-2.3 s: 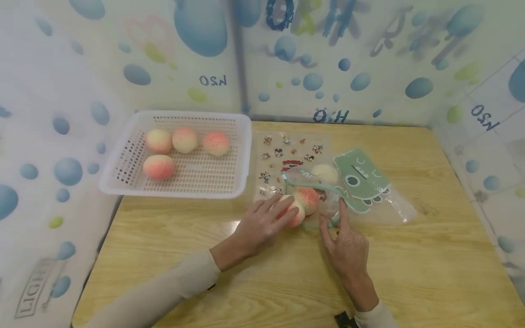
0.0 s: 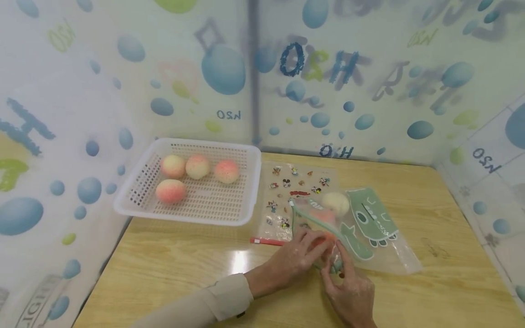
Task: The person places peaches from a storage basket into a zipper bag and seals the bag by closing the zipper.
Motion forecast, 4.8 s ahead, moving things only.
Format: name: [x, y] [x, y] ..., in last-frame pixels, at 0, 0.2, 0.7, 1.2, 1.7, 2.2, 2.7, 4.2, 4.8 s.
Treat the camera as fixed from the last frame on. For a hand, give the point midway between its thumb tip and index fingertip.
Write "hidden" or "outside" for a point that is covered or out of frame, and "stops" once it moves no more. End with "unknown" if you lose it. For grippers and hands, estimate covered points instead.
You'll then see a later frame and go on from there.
pink and yellow peach: [325, 240] [327, 243] [339, 243] stops
pink and yellow peach: [171, 191] [171, 191] [171, 191] [171, 191] [172, 191] [173, 191] [173, 191] [202, 176] [219, 177]
left hand: [321, 248] [321, 253] [291, 237] [196, 179] [176, 183] [177, 181] [171, 190] [202, 178] [213, 181]

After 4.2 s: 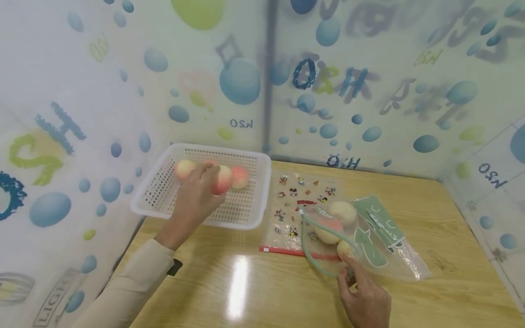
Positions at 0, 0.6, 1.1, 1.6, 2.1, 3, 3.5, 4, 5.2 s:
pink and yellow peach: [217, 179] [234, 181] [239, 187] [255, 198] [274, 218] [309, 254] [316, 254] [318, 250] [328, 245]
pink and yellow peach: [330, 231] [330, 231] [330, 231] [330, 231] [330, 231] [330, 231] [330, 231] [330, 231] [338, 222]
left hand: [216, 182] [227, 185] [234, 191] [251, 201] [271, 224] [307, 259] [309, 260] [307, 264] [315, 270]

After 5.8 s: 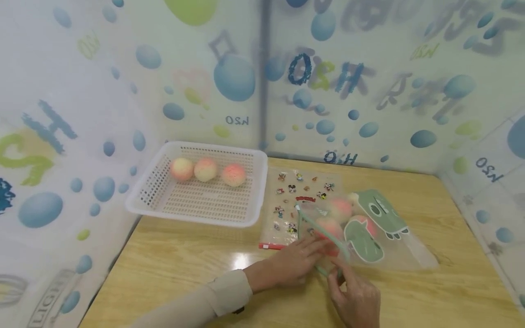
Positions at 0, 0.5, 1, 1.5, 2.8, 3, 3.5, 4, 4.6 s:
left hand: [317, 259] [307, 255] [290, 236] [269, 207] [233, 180] [233, 177] [232, 179] [229, 175] [230, 181]

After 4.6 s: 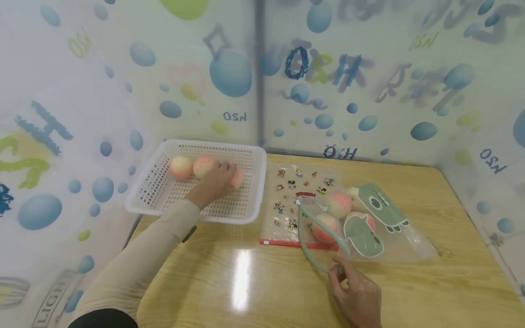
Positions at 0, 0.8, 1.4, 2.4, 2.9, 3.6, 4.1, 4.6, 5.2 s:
pink and yellow peach: [232, 178] [232, 188] [235, 193] [252, 192] [278, 214] [313, 244] [321, 246] stops
left hand: [229, 178] [231, 190] [232, 194] [251, 196] [276, 219] [312, 246] [316, 250] [312, 253] [312, 247]

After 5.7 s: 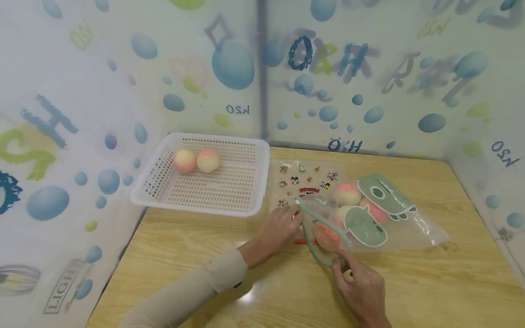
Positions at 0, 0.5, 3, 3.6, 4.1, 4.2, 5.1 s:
pink and yellow peach: [327, 236] [327, 236] [357, 223] [347, 235] hidden hidden hidden
left hand: [296, 220] [296, 206] [302, 172] [318, 199] [319, 210] stops
right hand: [333, 258] [340, 254] [432, 245] [389, 253] [322, 216] stops

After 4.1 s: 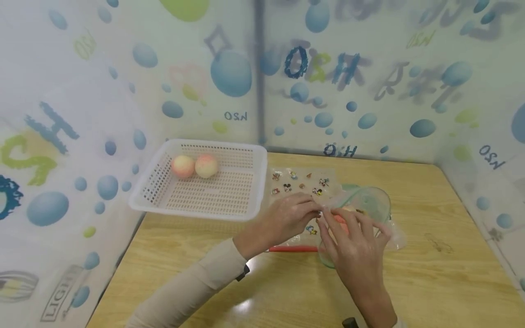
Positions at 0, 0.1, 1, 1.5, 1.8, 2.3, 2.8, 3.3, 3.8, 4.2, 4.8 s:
left hand: [317, 213] [315, 212] [314, 212] [310, 210] [309, 209] [315, 212] [310, 211] [307, 209] [305, 209] [302, 206] [300, 206]
right hand: [319, 218] [318, 216] [318, 215] [323, 219] [325, 219] [326, 219] [324, 220] [327, 221] [327, 223] [330, 225] [330, 227]

